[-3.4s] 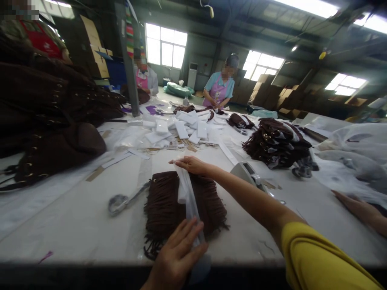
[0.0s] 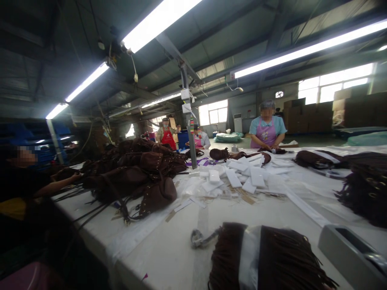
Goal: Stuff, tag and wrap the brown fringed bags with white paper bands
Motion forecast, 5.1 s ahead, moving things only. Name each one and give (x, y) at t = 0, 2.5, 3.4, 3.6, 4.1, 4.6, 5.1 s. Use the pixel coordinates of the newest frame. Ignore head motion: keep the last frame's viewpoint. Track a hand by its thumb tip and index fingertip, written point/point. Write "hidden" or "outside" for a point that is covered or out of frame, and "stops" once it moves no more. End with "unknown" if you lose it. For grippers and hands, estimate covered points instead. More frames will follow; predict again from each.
brown fringed bag: (260, 262) (267, 279) (259, 269) (259, 267) (264, 285) (259, 284) (259, 284)
white paper band: hidden (258, 277) outside outside outside outside outside

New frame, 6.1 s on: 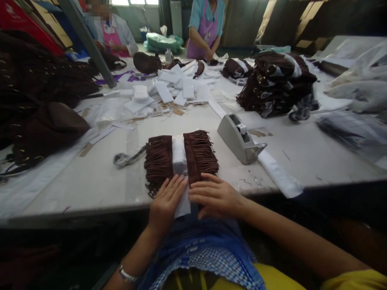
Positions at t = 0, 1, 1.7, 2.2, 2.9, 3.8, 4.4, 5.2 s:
white paper band: (181, 173) (186, 194) (187, 199) (187, 200) (181, 170) (182, 167) stops
left hand: (177, 196)/(187, 182) (178, 192)/(189, 179) (180, 192)/(185, 184) (179, 194)/(185, 185) (175, 196)/(183, 189) (181, 175)/(179, 170) (183, 176)/(183, 154) (183, 176)/(185, 158)
right hand: (200, 210)/(188, 199) (197, 241)/(190, 238) (202, 252)/(193, 247) (204, 261)/(194, 255) (188, 156)/(179, 157) (180, 148)/(185, 150) (181, 144)/(185, 151) (259, 138)/(252, 142)

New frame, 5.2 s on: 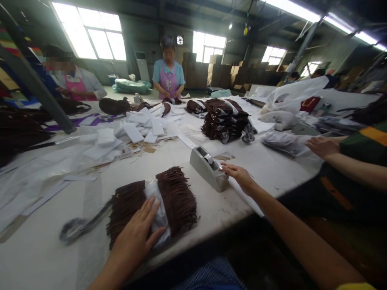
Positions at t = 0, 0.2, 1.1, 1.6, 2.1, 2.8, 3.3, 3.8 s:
piece of clear tape: hidden hidden hidden (220, 190) (151, 193) (150, 186) hidden hidden
left hand: (159, 226)/(159, 202) (157, 228)/(159, 203) (162, 233)/(159, 204) (162, 226)/(158, 203) (160, 226)/(160, 202) (162, 228)/(160, 203) (158, 230)/(162, 211) (123, 271)/(128, 248)

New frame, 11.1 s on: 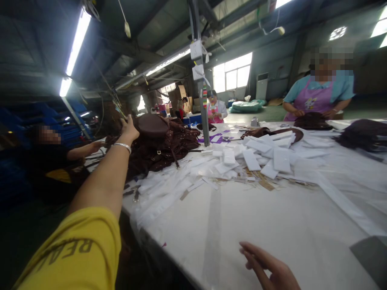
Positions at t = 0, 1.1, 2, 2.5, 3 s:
brown studded bucket bag: (151, 129) (163, 162) stops
long white paper strips: (166, 184) (169, 187) (197, 158) (177, 145) (166, 170)
left hand: (145, 128)/(134, 115) (166, 190)/(163, 187) (203, 171)/(204, 174) (149, 198)/(151, 199) (153, 197)/(152, 198)

